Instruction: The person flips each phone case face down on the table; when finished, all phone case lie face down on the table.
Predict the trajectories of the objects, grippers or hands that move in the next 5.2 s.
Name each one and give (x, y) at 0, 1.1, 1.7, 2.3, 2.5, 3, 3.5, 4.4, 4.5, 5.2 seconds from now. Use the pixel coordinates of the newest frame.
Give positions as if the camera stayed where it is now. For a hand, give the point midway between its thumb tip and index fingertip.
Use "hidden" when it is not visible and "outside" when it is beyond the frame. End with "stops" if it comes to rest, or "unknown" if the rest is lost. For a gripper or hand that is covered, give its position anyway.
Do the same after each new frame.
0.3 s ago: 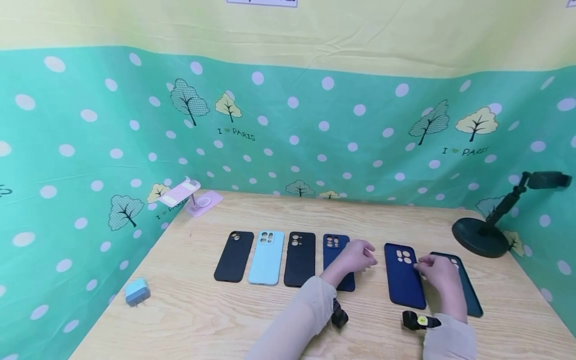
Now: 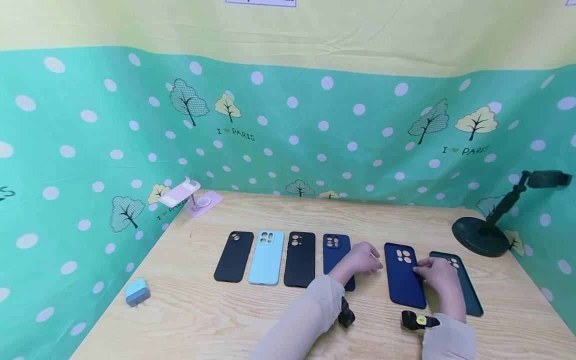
navy blue phone case: (405, 275) (395, 269) (386, 266) (376, 263) (373, 262) (367, 261) (364, 259) (366, 259) (367, 259) (372, 260)
left hand: (380, 265) (379, 263) (370, 258) (363, 254) (362, 252) (360, 249) (360, 246) (361, 247) (362, 248) (367, 257)
right hand: (419, 269) (410, 265) (397, 264) (384, 261) (381, 261) (372, 260) (366, 260) (370, 248) stops

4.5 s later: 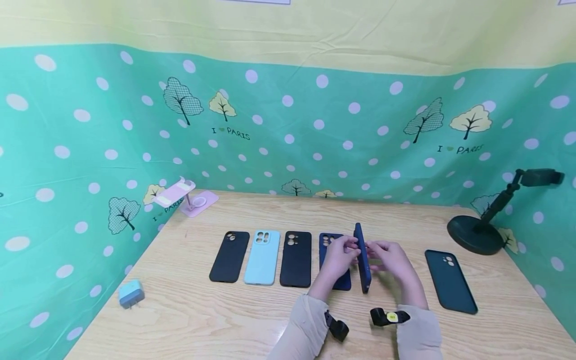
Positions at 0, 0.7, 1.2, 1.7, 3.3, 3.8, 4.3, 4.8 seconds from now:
navy blue phone case: (363, 258) (368, 259) (373, 259) (376, 262) (368, 258) stops
dark green phone case: (451, 281) (451, 281) (451, 281) (451, 281) (451, 281) (451, 281) (443, 277) (426, 272)
left hand: (358, 247) (363, 257) (364, 260) (364, 260) (403, 255) (411, 262) stops
right hand: (365, 246) (369, 248) (380, 250) (389, 259) (436, 252) (465, 270) (457, 272) (440, 266)

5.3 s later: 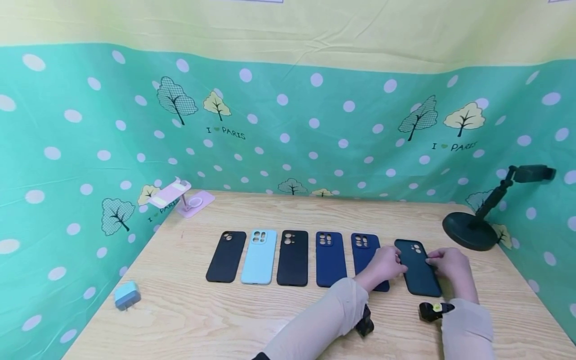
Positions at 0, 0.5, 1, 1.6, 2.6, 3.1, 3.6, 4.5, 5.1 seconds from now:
dark green phone case: (418, 268) (416, 267) (413, 265) (409, 264) stops
left hand: (404, 262) (403, 262) (403, 256) (403, 254) (402, 250) (398, 252) (398, 252) (398, 254) (397, 257)
right hand: (430, 261) (428, 262) (424, 261) (416, 263) (406, 256) (401, 251) unknown

